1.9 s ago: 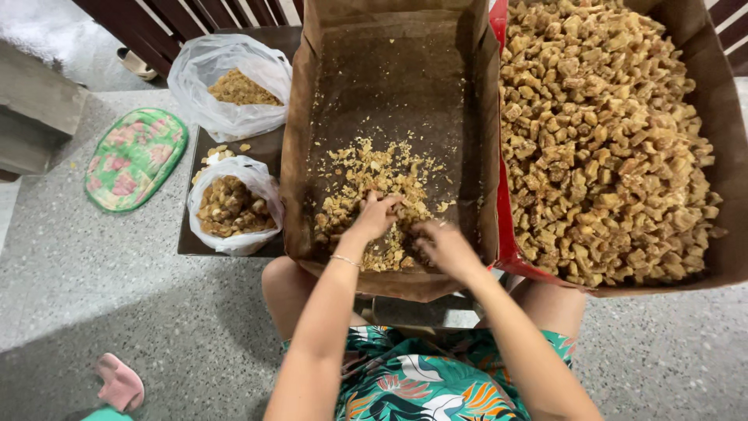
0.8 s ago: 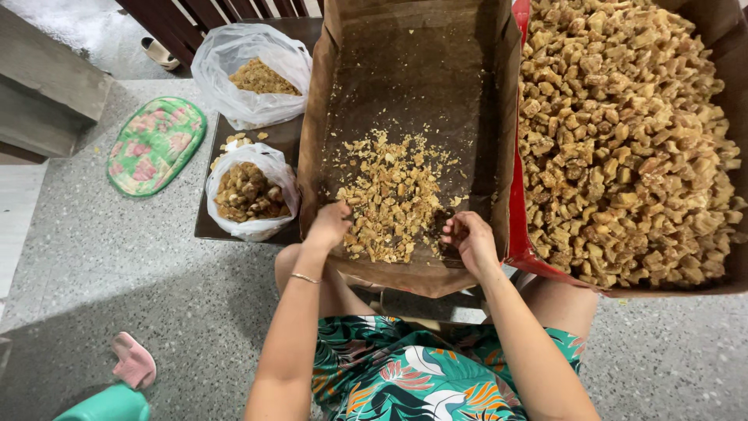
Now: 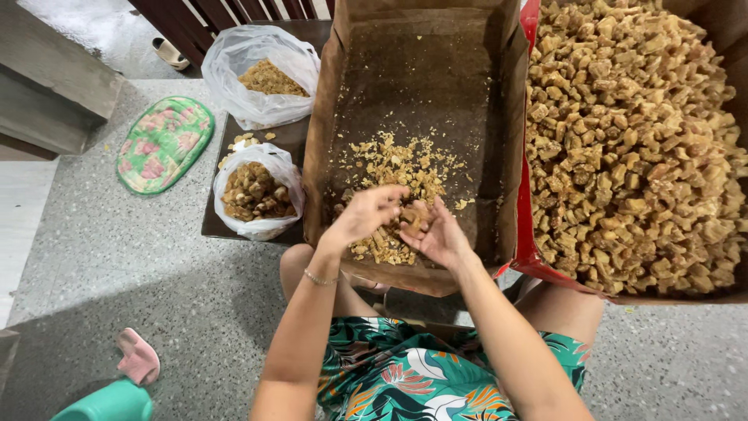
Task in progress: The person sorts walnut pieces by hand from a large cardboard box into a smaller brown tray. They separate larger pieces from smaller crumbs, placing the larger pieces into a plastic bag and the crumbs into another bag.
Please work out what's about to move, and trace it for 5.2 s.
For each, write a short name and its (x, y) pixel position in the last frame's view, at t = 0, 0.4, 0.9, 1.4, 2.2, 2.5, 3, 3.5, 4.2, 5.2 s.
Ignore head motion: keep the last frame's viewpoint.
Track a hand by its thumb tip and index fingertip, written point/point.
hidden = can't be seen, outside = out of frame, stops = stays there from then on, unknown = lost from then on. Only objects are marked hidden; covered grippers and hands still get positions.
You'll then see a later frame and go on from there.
handful of golden-brown chunks: (415, 220) (453, 225) (432, 222) (446, 225) (448, 225) (449, 224) (450, 223) (452, 222) (462, 222) (566, 172)
left hand: (388, 207)/(399, 191) (352, 200)/(348, 198) (413, 213)/(418, 202) (346, 201)/(345, 193) (397, 213)/(405, 188) (399, 212)/(397, 197) (392, 212)/(403, 203) (416, 205)/(422, 200) (411, 208)/(415, 200) (359, 221)/(361, 212)
right hand: (438, 199)/(419, 207) (464, 204)/(453, 212) (452, 201)/(430, 208) (464, 204)/(444, 207) (463, 206)/(448, 208) (465, 203)/(450, 206) (473, 201)/(452, 200) (476, 203)/(452, 197) (478, 206)/(467, 199) (580, 143)/(573, 148)

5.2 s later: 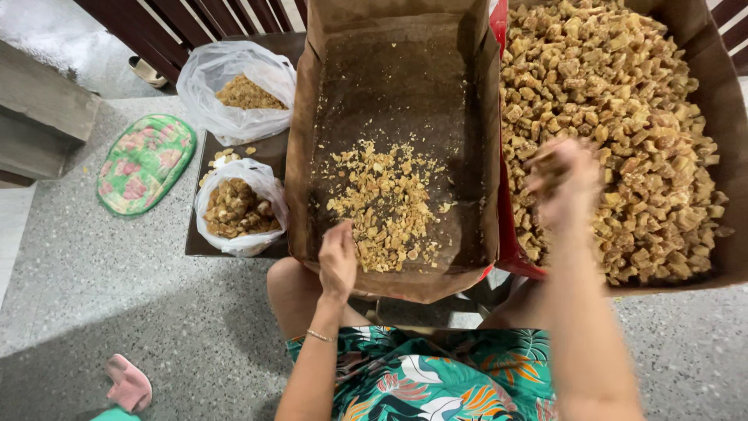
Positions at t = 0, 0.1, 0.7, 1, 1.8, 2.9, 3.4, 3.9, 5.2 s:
handful of golden-brown chunks: (549, 173) (611, 144) hidden hidden hidden hidden hidden hidden hidden
handful of golden-brown chunks: hidden hidden hidden hidden hidden (450, 224) (454, 221) (463, 219) (633, 148)
left hand: (348, 232)/(350, 222) (337, 229)/(338, 219) (353, 251)/(354, 233) (348, 248)/(350, 234) (365, 250)/(361, 242) (380, 236)/(390, 231) (403, 213)/(408, 204) (399, 231)/(399, 220) (364, 259)/(371, 246)
right hand: (561, 144)/(555, 149) (625, 102)/(630, 97) (411, 256)/(407, 238) (414, 247)/(408, 231) (410, 238)/(399, 225) (466, 201)/(450, 199) (471, 197)/(457, 198) (480, 201)/(471, 201) (643, 116)/(651, 112)

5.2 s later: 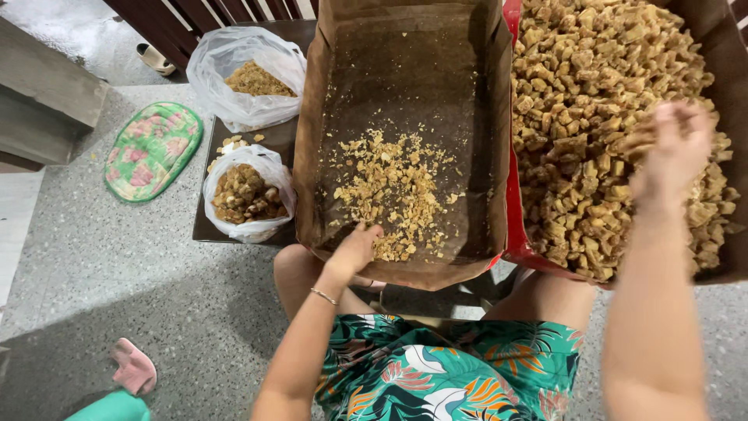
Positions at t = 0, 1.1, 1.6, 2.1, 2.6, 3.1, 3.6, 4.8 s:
left hand: (372, 248)/(379, 235) (350, 196)/(355, 191) (375, 184)/(381, 175) (359, 185)/(368, 175) (344, 181)/(349, 171) (358, 198)/(362, 195) (363, 170)/(370, 155) (378, 173)/(374, 165)
right hand: (661, 105)/(669, 101) (433, 212)/(425, 209) (424, 179)/(416, 166) (412, 193)/(407, 181) (412, 187)/(408, 178) (398, 195)/(391, 193) (462, 172)/(455, 181) (464, 189)/(457, 193)

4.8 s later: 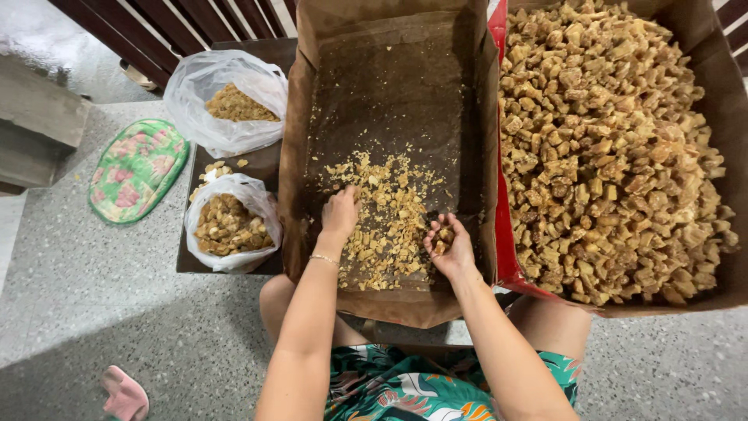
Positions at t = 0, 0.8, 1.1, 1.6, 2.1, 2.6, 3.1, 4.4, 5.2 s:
handful of golden-brown chunks: (442, 240) (445, 239) (445, 237) (441, 227) (461, 232) (452, 232) (451, 232) (441, 235) hidden
left hand: (362, 202)/(358, 193) (403, 181)/(405, 177) (408, 210)/(407, 204) (428, 215)/(436, 210) (395, 228)/(402, 229) (391, 223)/(395, 215) (415, 224)/(416, 221) (423, 232)/(430, 230) (384, 240)/(381, 231)
right hand: (451, 216)/(444, 219) (459, 219)/(445, 224) (458, 218)/(446, 222) (468, 212)/(443, 211) (474, 213)/(463, 217) (468, 210)/(455, 212) (468, 211)/(452, 214) (456, 213)/(435, 216) (652, 128)/(676, 122)

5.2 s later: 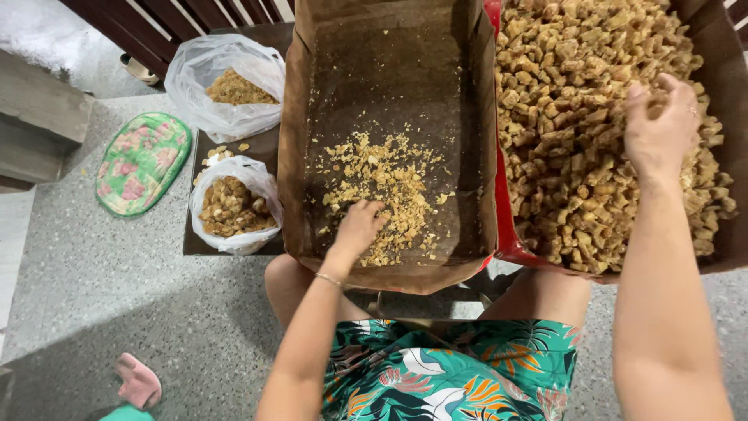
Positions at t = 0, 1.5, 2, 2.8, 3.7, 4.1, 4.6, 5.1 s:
left hand: (383, 218)/(380, 210) (390, 226)/(396, 225) (403, 228)/(409, 212) (385, 217)/(391, 216) (343, 166)/(348, 161) (355, 152)/(353, 152) (377, 180)/(373, 184) (368, 214)/(364, 209)
right hand: (637, 91)/(662, 84) (405, 223)/(394, 220) (421, 208)/(407, 212) (629, 123)/(658, 99) (437, 232)/(445, 207) stops

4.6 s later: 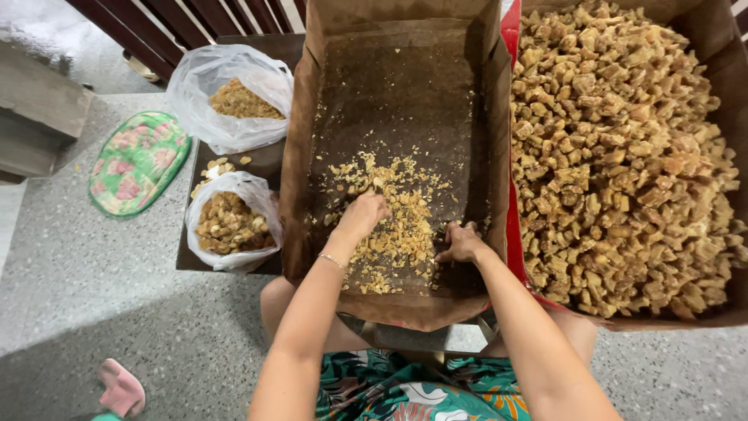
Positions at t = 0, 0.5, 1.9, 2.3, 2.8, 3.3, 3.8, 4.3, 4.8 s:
left hand: (386, 205)/(381, 208) (374, 241)/(371, 236) (334, 223)/(340, 204) (391, 198)/(400, 185) (348, 169)/(351, 173) (363, 178)/(375, 172) (352, 181)/(369, 172) (373, 197)/(388, 177) (375, 205)/(377, 206)

